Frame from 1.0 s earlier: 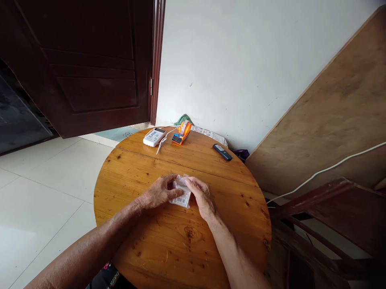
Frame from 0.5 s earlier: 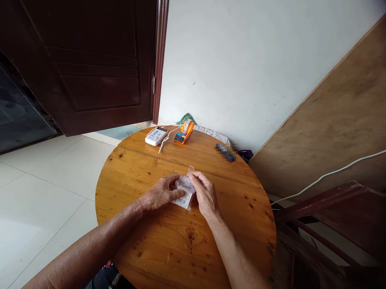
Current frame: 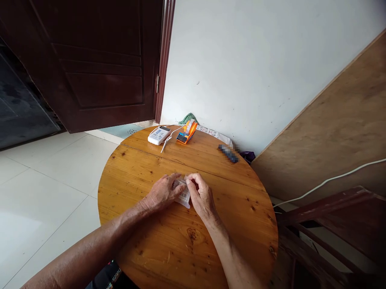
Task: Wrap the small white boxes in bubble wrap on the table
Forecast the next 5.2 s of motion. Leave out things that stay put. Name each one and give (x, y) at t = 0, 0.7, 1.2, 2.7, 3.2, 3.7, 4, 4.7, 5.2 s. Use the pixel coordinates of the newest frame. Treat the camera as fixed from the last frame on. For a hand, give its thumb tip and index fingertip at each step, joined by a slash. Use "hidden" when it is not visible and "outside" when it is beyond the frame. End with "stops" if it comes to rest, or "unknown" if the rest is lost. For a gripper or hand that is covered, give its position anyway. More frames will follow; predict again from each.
left hand: (182, 185)/(181, 175) (181, 183)/(179, 184) (181, 183)/(178, 183) (181, 189)/(178, 183) (180, 189)/(179, 178) (179, 186)/(180, 175) (181, 184)/(184, 183) (182, 191)/(184, 185) (168, 181)/(174, 176)
right hand: (188, 180)/(186, 182) (187, 180)/(184, 183) (186, 181)/(183, 184) (190, 193)/(183, 195) (198, 186)/(195, 184) (184, 195)/(181, 188) (187, 193)/(183, 186) (186, 197)/(185, 190) (195, 192)/(192, 186)

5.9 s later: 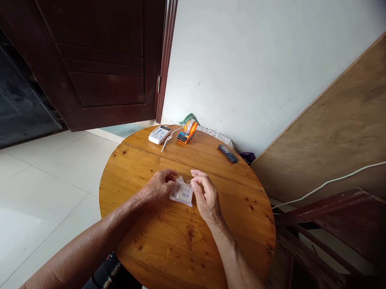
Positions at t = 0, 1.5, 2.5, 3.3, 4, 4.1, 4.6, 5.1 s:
bubble wrap sheet: (182, 191) (184, 189) (186, 186) (184, 201) (177, 198) (177, 197) (176, 197) (179, 197)
small white box: (183, 192) hidden (183, 196) (183, 196) (183, 196) (183, 196) (203, 188) (238, 198)
left hand: (174, 185)/(179, 178) (181, 180)/(179, 174) (163, 170)/(167, 162) (178, 276)/(181, 263) (184, 241)/(184, 251) (184, 236)/(184, 243) (190, 239)/(192, 229) (201, 247)/(197, 226)
right hand: (195, 181)/(191, 183) (192, 182)/(201, 167) (209, 181)/(213, 170) (210, 182)/(211, 171) (201, 194)/(196, 191) (198, 194)/(194, 189) (205, 192)/(207, 183) (212, 194)/(205, 183)

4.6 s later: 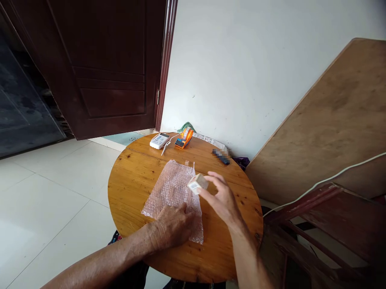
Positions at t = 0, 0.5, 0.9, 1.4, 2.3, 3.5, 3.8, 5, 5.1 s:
bubble wrap sheet: (175, 195) (178, 194) (181, 199) (182, 196) (179, 197) (181, 198) (182, 191) (186, 182) (187, 184)
small white box: (197, 184) (224, 188) (224, 188) (224, 188) (190, 182) (183, 189) stops
left hand: (188, 229)/(190, 221) (197, 235)/(194, 218) (182, 210)/(183, 189) (189, 221)/(187, 196) (190, 221)/(189, 199) (164, 209)/(170, 204) (161, 224)/(169, 213) (178, 185)/(179, 186) (178, 186)/(179, 186)
right hand: (199, 187)/(201, 180) (205, 188)/(199, 180) (189, 191)/(186, 181) (193, 187)/(191, 179) (193, 186)/(194, 174) (192, 192)/(191, 181) (192, 220)/(185, 219) (190, 186)/(193, 191) (190, 187)/(193, 192)

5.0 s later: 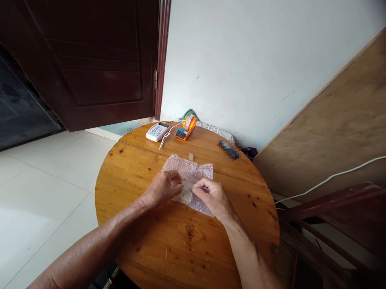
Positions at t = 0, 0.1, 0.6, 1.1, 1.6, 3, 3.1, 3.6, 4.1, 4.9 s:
bubble wrap sheet: (188, 182) (190, 185) (188, 186) (186, 180) (181, 179) (196, 192) (195, 193) (195, 191) (195, 189) (193, 185)
left hand: (179, 186)/(180, 187) (178, 187)/(180, 187) (178, 188)/(179, 188) (173, 186)/(176, 177) (159, 183)/(154, 171) (179, 193)/(184, 196) (179, 194)/(185, 196) (181, 200)/(187, 195) (182, 200)/(187, 196) (184, 202)/(190, 195)
right hand: (193, 187)/(197, 192) (193, 189)/(197, 194) (204, 183)/(200, 182) (184, 199)/(180, 195) (182, 198)/(179, 193) (206, 200)/(211, 187) (205, 198)/(209, 186) (200, 198)/(198, 181) (198, 196)/(209, 206) (196, 186)/(205, 175)

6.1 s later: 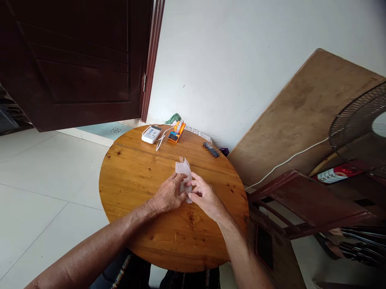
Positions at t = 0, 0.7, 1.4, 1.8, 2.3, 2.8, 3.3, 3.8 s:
bubble wrap sheet: (184, 178) (185, 178) (186, 178) (185, 177) (184, 175) (188, 179) (187, 194) (186, 198)
left hand: (183, 193)/(187, 179) (190, 189)/(185, 191) (185, 191)/(190, 184) (185, 191)/(190, 188) (185, 192)/(190, 189) (184, 191)/(185, 184) (183, 192)/(184, 187) (178, 196)/(186, 188)
right hand: (189, 194)/(188, 173) (191, 193)/(188, 172) (193, 181)/(187, 169) (196, 175)/(197, 167) (184, 171)/(185, 171) (192, 176)/(192, 177) (195, 196)/(188, 195) (191, 197)/(186, 191)

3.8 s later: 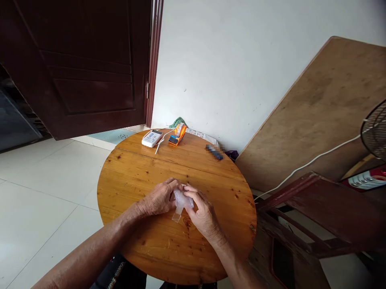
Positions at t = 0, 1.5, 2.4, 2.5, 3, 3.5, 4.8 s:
bubble wrap sheet: (182, 201) (178, 191) (178, 193) (178, 193) (178, 190) (181, 190) (181, 188)
small white box: hidden (178, 197) (177, 196) (177, 196) (177, 190) (180, 189) (181, 187)
left hand: (175, 199)/(183, 192) (185, 195)/(182, 175) (180, 190)/(176, 172) (181, 190)/(176, 172) (180, 184)/(176, 170) (176, 193)/(178, 183) (176, 192)/(179, 182)
right hand: (188, 201)/(181, 195) (183, 185)/(179, 186) (181, 177)/(182, 188) (181, 177)/(181, 186) (183, 177)/(177, 180) (184, 176)/(180, 178) (187, 186)/(182, 186)

